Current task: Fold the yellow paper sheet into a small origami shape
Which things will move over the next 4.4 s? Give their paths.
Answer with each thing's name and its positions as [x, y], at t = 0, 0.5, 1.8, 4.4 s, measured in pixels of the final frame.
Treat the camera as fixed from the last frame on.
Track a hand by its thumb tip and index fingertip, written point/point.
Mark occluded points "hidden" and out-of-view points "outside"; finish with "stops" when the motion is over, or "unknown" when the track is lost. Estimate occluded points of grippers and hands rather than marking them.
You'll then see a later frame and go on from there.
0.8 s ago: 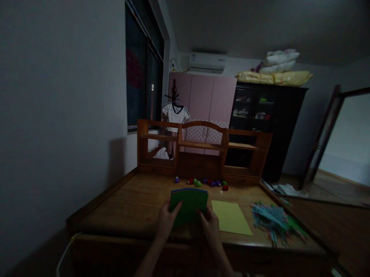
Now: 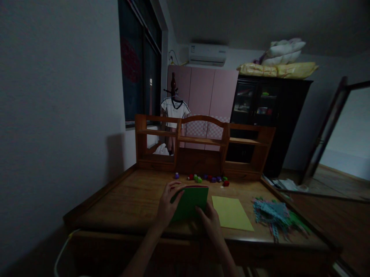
green-topped stack of colored paper: [190, 203] [188, 205] [194, 205] [198, 215]
yellow paper sheet: [231, 212] [231, 212] [231, 212] [197, 191]
left hand: [182, 192]/[186, 186] [180, 200]/[174, 188] [186, 208]/[180, 201] [186, 192]/[189, 193]
right hand: [200, 208]/[200, 200] [201, 208]/[200, 201] [213, 203]/[214, 203] [189, 226]/[186, 209]

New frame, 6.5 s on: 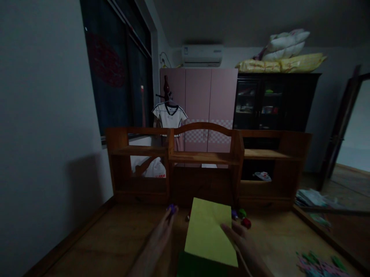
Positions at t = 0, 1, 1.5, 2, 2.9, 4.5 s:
yellow paper sheet: [211, 229] [203, 237] [203, 239] [202, 241] [207, 249] [209, 248]
small purple origami piece: hidden [176, 215] [177, 216] [177, 216] [183, 225] [185, 227]
right hand: [228, 224]/[221, 222] [219, 232]/[215, 226] [219, 233]/[214, 229] [217, 236]/[212, 229] [214, 236]/[212, 233] [214, 234]/[213, 228]

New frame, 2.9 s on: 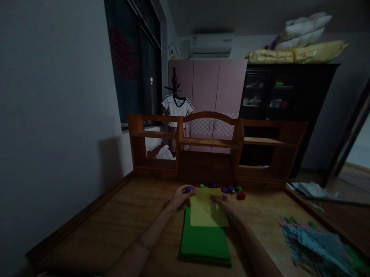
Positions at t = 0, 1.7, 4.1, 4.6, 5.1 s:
left hand: [194, 192]/[193, 188] [193, 192]/[195, 186] [189, 187]/[189, 182] stops

